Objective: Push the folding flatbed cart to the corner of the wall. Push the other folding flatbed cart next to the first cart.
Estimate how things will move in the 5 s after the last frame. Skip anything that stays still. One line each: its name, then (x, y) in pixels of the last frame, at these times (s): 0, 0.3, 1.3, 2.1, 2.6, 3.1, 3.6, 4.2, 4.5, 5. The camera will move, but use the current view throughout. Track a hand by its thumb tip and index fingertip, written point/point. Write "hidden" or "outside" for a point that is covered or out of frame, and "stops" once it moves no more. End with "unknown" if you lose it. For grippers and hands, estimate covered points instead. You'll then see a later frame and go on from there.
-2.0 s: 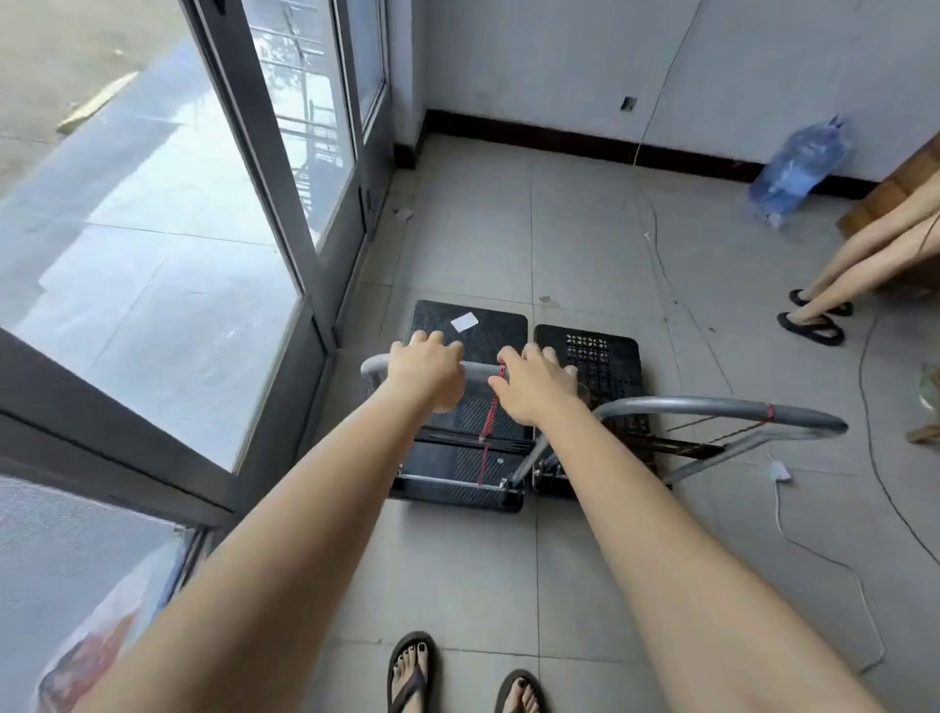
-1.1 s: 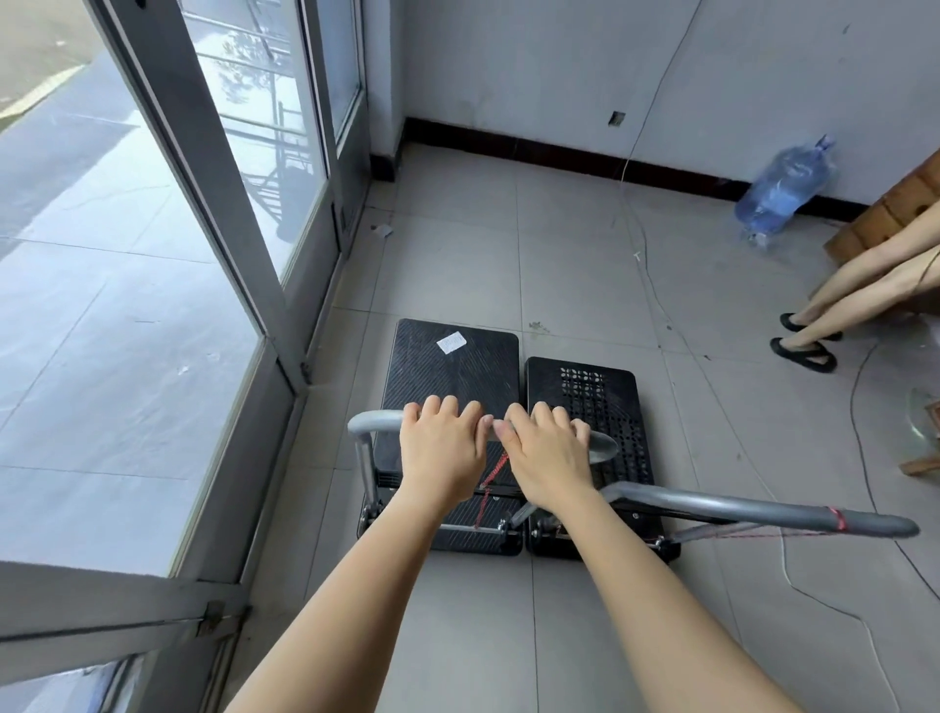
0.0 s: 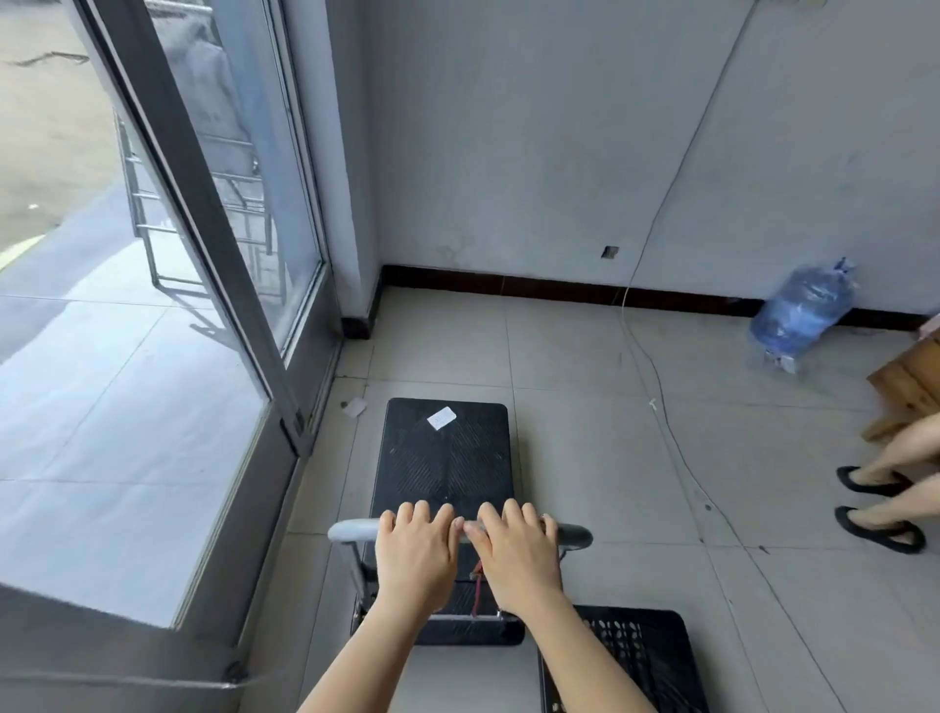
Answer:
flatbed cart with solid black deck and white sticker: (445, 507) (449, 445) (448, 315) (447, 305) (440, 309) (450, 316) (457, 313) stops
left hand: (452, 519)/(439, 541) (457, 392)/(446, 411) (452, 220)/(447, 235) (450, 205)/(445, 220) (434, 191)/(428, 219) (441, 193)/(435, 218) (459, 206)/(454, 221) (491, 133)/(488, 144) (526, 151)/(515, 163) (575, 241)/(561, 246)
right hand: (473, 521)/(491, 534) (474, 394)/(487, 407) (468, 200)/(471, 229) (466, 182)/(469, 213) (447, 185)/(450, 217) (449, 209)/(455, 224) (473, 211)/(478, 225) (502, 140)/(512, 157) (553, 151)/(561, 164) (645, 242)/(652, 251)

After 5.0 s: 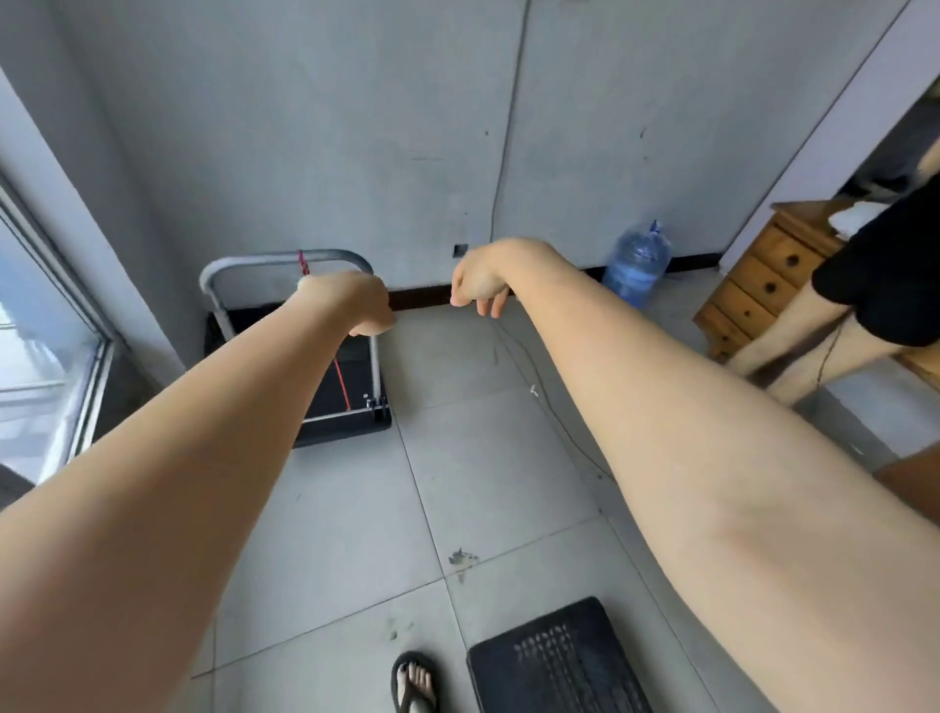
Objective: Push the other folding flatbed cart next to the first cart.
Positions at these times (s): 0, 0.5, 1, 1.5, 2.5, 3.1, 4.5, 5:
flatbed cart with perforated black deck: (558, 676) (558, 676) (558, 676) (558, 676) (558, 676) (558, 676) outside (582, 608)
left hand: (376, 314)/(366, 316) (458, 512)/(444, 499) outside outside outside outside outside (746, 701)/(713, 692)
right hand: (454, 302)/(468, 306) (565, 488)/(573, 476) outside outside outside outside outside (783, 696)/(760, 679)

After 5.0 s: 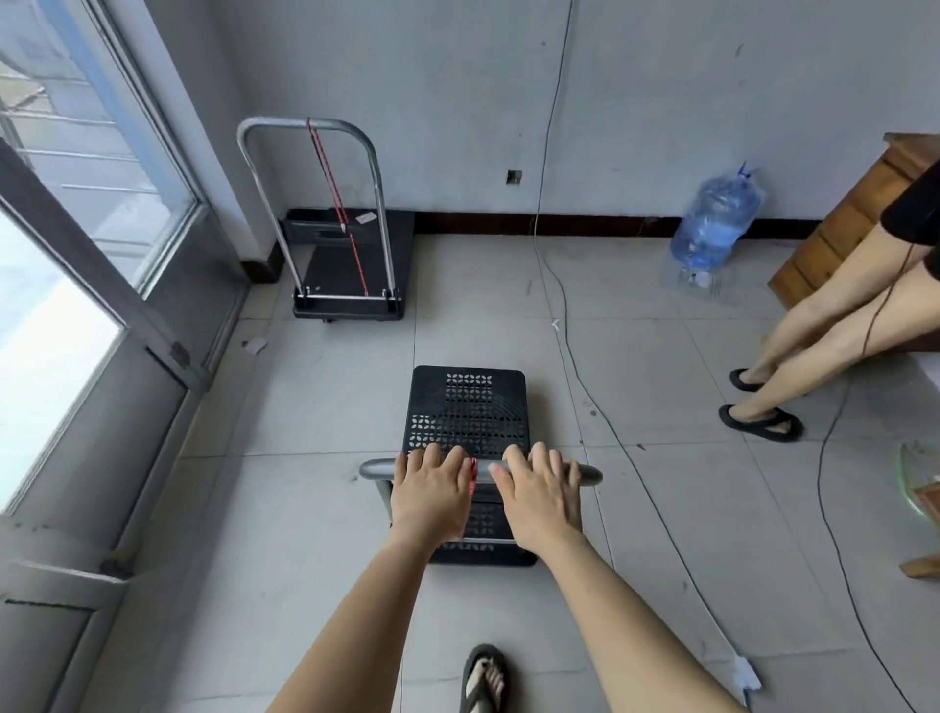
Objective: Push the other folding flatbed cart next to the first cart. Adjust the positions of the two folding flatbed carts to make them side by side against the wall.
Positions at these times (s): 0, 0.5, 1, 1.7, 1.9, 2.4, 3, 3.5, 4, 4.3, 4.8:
flatbed cart with perforated black deck: (470, 462) (475, 366) (471, 297) (464, 238) (463, 231) (460, 223) (437, 220) (437, 220) (437, 220) (437, 220) (451, 219)
left hand: (465, 460)/(459, 462) (467, 289)/(463, 299) (471, 197)/(467, 212) (470, 130)/(466, 147) (466, 126)/(463, 139) (463, 128)/(461, 133) (306, 68)/(309, 78) (282, 120)/(277, 121) (295, 113)/(290, 119) (358, 102)/(362, 99) (455, 144)/(464, 128)
right hand: (496, 463)/(509, 471) (494, 292)/(505, 306) (489, 194)/(499, 214) (486, 130)/(495, 152) (484, 134)/(491, 144) (488, 142)/(491, 144) (358, 72)/(367, 82) (298, 113)/(309, 128) (304, 111)/(315, 125) (368, 101)/(370, 107) (473, 127)/(478, 136)

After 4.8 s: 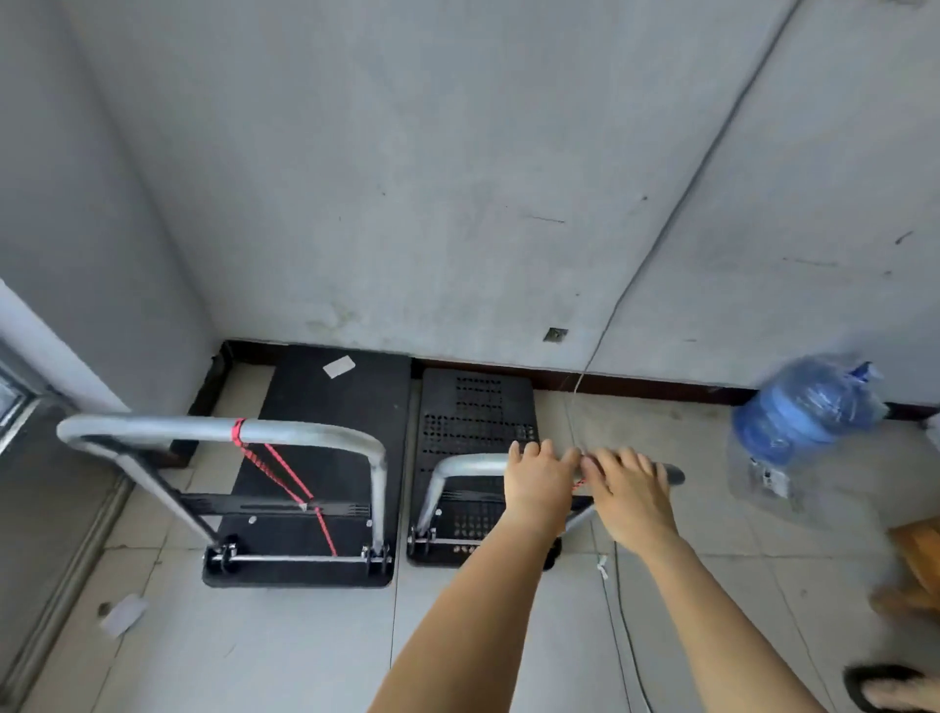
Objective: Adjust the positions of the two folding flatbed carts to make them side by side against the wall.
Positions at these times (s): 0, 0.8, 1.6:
flatbed cart with perforated black deck: (482, 468) (468, 497) (464, 497)
left hand: (549, 499)/(565, 448) (541, 533)/(560, 492) (527, 529)/(551, 482)
right hand: (588, 460)/(588, 457) (584, 515)/(583, 512) (572, 509)/(574, 512)

